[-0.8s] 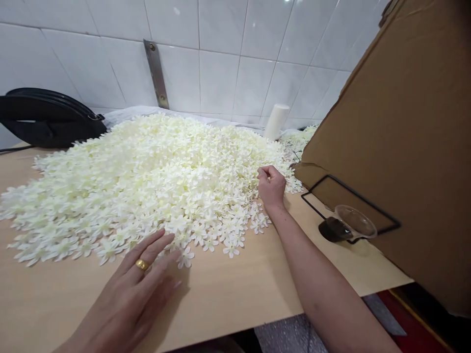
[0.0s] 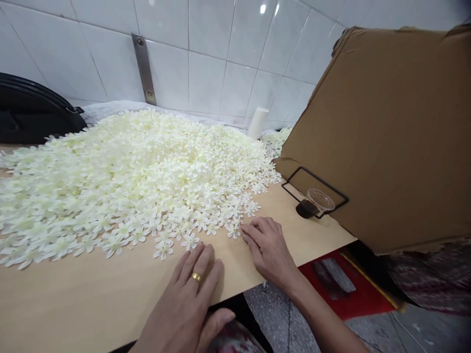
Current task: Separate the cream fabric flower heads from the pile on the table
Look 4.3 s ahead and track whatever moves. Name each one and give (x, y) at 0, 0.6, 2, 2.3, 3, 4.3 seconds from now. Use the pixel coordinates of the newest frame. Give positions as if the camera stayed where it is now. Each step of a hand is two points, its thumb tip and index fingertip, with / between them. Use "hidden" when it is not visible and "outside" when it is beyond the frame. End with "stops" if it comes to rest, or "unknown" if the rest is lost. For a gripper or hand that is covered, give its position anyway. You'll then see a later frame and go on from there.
cream fabric flower head: hidden hidden (265, 190) (253, 180) (182, 186) (181, 186)
left hand: (227, 309)/(224, 266) (218, 299)/(220, 265) unknown
right hand: (245, 236)/(237, 230) (247, 221)/(243, 208) (266, 186)/(263, 189) (253, 180)/(252, 183) (190, 188)/(186, 190) (188, 181)/(189, 190)

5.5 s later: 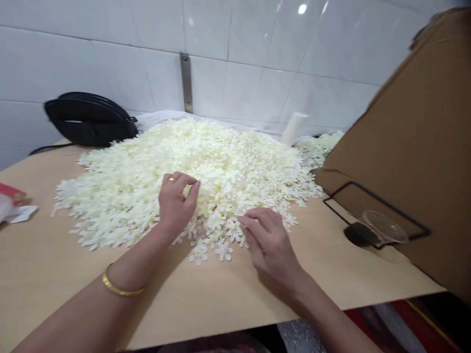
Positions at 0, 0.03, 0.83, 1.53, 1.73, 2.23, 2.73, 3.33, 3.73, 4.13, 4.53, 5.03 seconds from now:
cream fabric flower head: hidden hidden (211, 216) (232, 206) (239, 193) (242, 187) hidden hidden hidden hidden hidden hidden
left hand: (196, 183)/(197, 186) (196, 184)/(197, 187) (200, 187)/(203, 190) (207, 192)/(210, 195) (212, 196)/(215, 198) (213, 196)/(215, 199) (215, 197)/(215, 199) (212, 196)/(214, 200) (206, 194)/(211, 193) (202, 191)/(207, 191) (189, 180)/(193, 182) (198, 226)/(205, 223)
right hand: (247, 232)/(234, 225) (249, 229)/(237, 221) (223, 218)/(213, 220) (238, 205)/(233, 208) (243, 190)/(240, 195) (249, 187)/(244, 191) (238, 228)/(232, 229) (238, 229)/(233, 234) (230, 180)/(227, 187) (223, 176)/(217, 172) (237, 184)/(230, 182) (243, 185)/(239, 188)

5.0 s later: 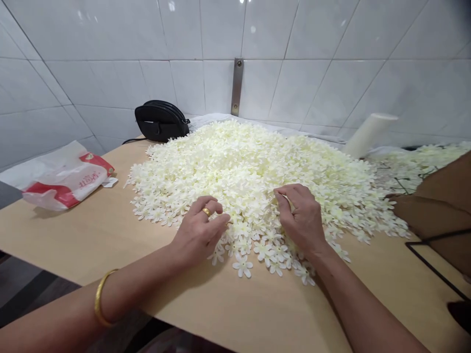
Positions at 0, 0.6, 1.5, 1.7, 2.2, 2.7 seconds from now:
left hand: (222, 224)/(229, 224) (212, 194)/(208, 201) (199, 231)/(203, 231) (203, 229)/(207, 235) (207, 225)/(212, 231) (208, 232)/(214, 235)
right hand: (279, 194)/(274, 196) (249, 218)/(242, 209) (247, 219)/(240, 213) (252, 213)/(246, 209) (259, 217)/(245, 211) (265, 210)/(250, 203)

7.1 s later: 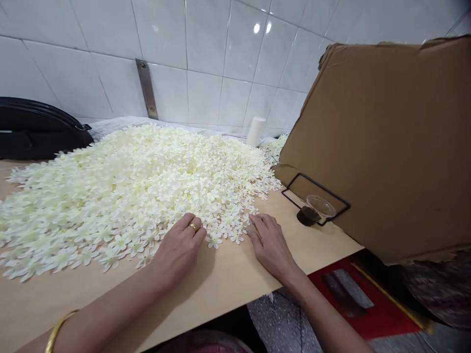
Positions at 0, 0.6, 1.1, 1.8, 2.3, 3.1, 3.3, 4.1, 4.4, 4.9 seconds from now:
cream fabric flower head: hidden hidden hidden (252, 184) (253, 183) (214, 177) (176, 187) (169, 195) (168, 197) (175, 198)
left hand: (195, 234)/(199, 245) (196, 238)/(202, 247) (188, 209)/(177, 223) (174, 206)/(170, 206) (166, 205)/(166, 202) (185, 197)/(187, 196) (180, 187)/(180, 187) (171, 191)/(165, 194) (170, 193)/(168, 193) (172, 192)/(173, 201)
right hand: (251, 230)/(247, 218) (253, 228)/(250, 217) (254, 228)/(248, 218) (254, 185)/(251, 187) (256, 184)/(252, 186) (215, 164)/(217, 173) (178, 179)/(179, 185) (183, 193)/(175, 185) (178, 202)/(166, 190) (184, 192)/(179, 194)

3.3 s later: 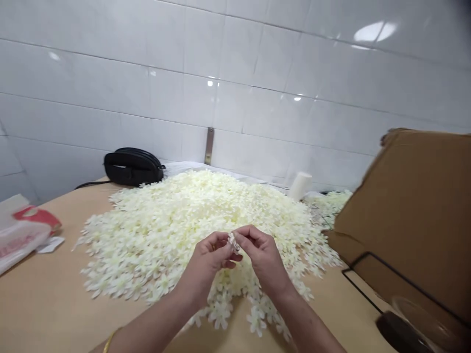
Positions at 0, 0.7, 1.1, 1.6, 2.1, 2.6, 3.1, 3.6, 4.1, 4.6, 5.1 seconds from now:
cream fabric flower head: (233, 242) (222, 247) (221, 248) (226, 251) (221, 250) hidden hidden hidden hidden hidden hidden
cream fabric flower head: hidden hidden hidden hidden (224, 279) (230, 252) (226, 251) hidden hidden hidden hidden
left hand: (237, 244)/(234, 241) (225, 243)/(218, 244) (224, 246)/(221, 244) (225, 244)/(224, 253) (221, 244)/(219, 253) (223, 245)/(227, 256) (212, 234)/(207, 250) (209, 240)/(210, 239) (209, 239)/(209, 246) (205, 238)/(207, 238) (211, 241)/(213, 245)
right hand: (237, 235)/(234, 240) (235, 248)/(228, 236) (229, 257)/(221, 241) (236, 247)/(231, 248) (232, 284)/(227, 282) (238, 248)/(237, 258) (234, 251)/(230, 255) (233, 260)/(226, 260) (244, 291)/(234, 284) (239, 279)/(234, 285) (248, 253)/(247, 259)

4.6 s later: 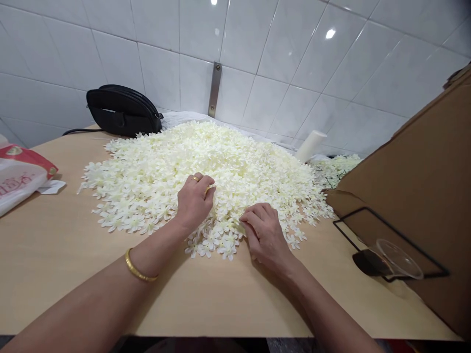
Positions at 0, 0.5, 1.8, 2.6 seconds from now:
left hand: (212, 188)/(215, 187) (220, 189)/(221, 194) (233, 199)/(230, 203) unknown
right hand: (246, 222)/(241, 226) (258, 200)/(256, 205) (250, 208)/(246, 209) (305, 219)/(308, 206)

